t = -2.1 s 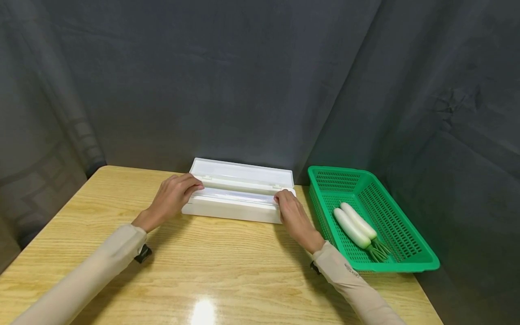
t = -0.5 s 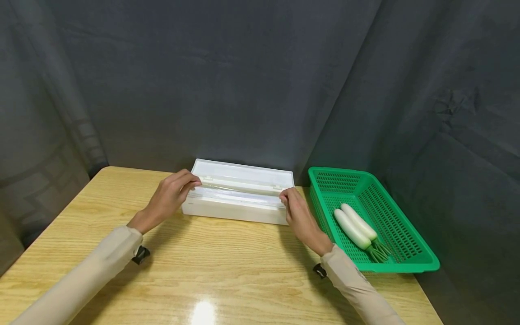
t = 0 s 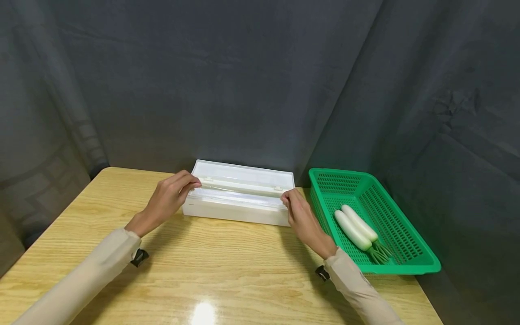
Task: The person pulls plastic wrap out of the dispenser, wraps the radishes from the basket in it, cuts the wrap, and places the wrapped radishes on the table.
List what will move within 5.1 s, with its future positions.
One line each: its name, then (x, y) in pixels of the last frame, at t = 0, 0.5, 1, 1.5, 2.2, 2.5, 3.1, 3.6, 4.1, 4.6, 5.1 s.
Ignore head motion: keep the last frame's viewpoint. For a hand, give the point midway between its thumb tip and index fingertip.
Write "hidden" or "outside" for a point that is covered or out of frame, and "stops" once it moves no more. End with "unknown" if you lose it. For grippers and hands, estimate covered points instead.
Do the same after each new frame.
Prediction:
clear plastic wrap sheet: (240, 194) (239, 196) (239, 198) (239, 199) (239, 201) stops
left hand: (199, 187) (198, 189) (197, 192) (195, 196) (195, 198) (191, 203) (199, 216) (202, 218) (207, 211) (199, 211) (194, 210)
right hand: (286, 202) (286, 205) (285, 208) (285, 210) (282, 215) stops

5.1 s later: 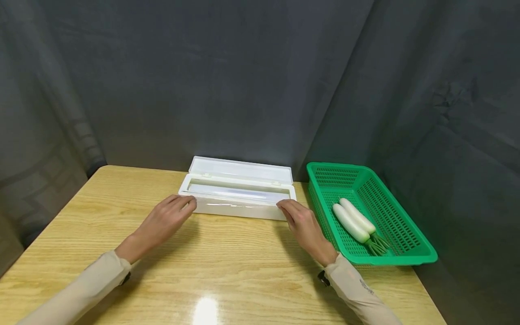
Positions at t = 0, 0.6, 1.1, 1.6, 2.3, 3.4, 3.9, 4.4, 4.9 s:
left hand: (192, 207) (191, 203) (191, 197) (190, 186) (190, 185) (186, 188) stops
right hand: (282, 210) (283, 210) (284, 208) (286, 201) (289, 200) (291, 202) (293, 202) stops

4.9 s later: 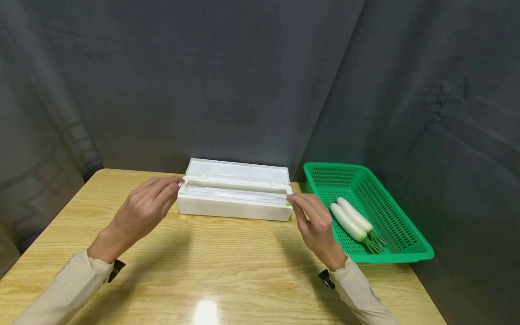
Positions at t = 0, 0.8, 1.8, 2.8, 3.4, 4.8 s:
clear plastic wrap sheet: (235, 192) (234, 193) (234, 194) (234, 195) (236, 200) (235, 230)
left hand: (178, 189) (176, 189) (173, 190) (169, 190) (171, 205) (190, 253)
right hand: (293, 201) (296, 201) (299, 201) (303, 203) (301, 214) (280, 263)

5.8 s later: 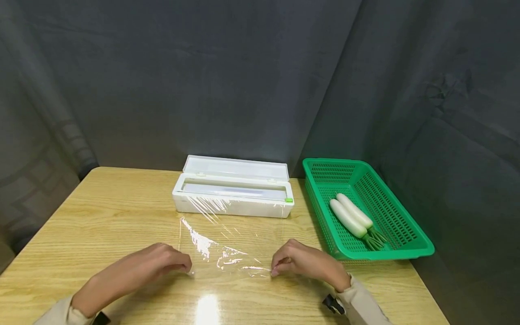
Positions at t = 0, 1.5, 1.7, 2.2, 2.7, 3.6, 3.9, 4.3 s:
right hand: (275, 279) (270, 283) (269, 277) (273, 251) (282, 235) (304, 214) (313, 211) (324, 206)

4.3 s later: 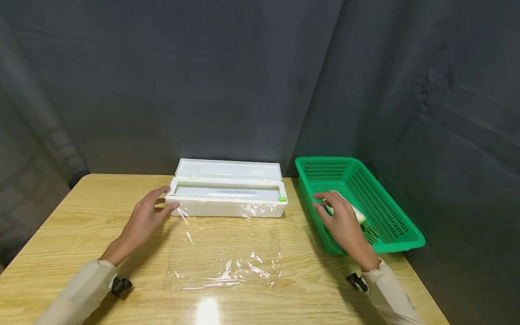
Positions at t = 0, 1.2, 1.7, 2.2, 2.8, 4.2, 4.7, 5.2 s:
white radish with green stems: (331, 210) (331, 210) (331, 210) (331, 210) (331, 210) (341, 214) stops
right hand: (317, 203) (337, 198) (340, 200) (343, 199) (342, 192) (337, 207) (339, 213) (336, 213)

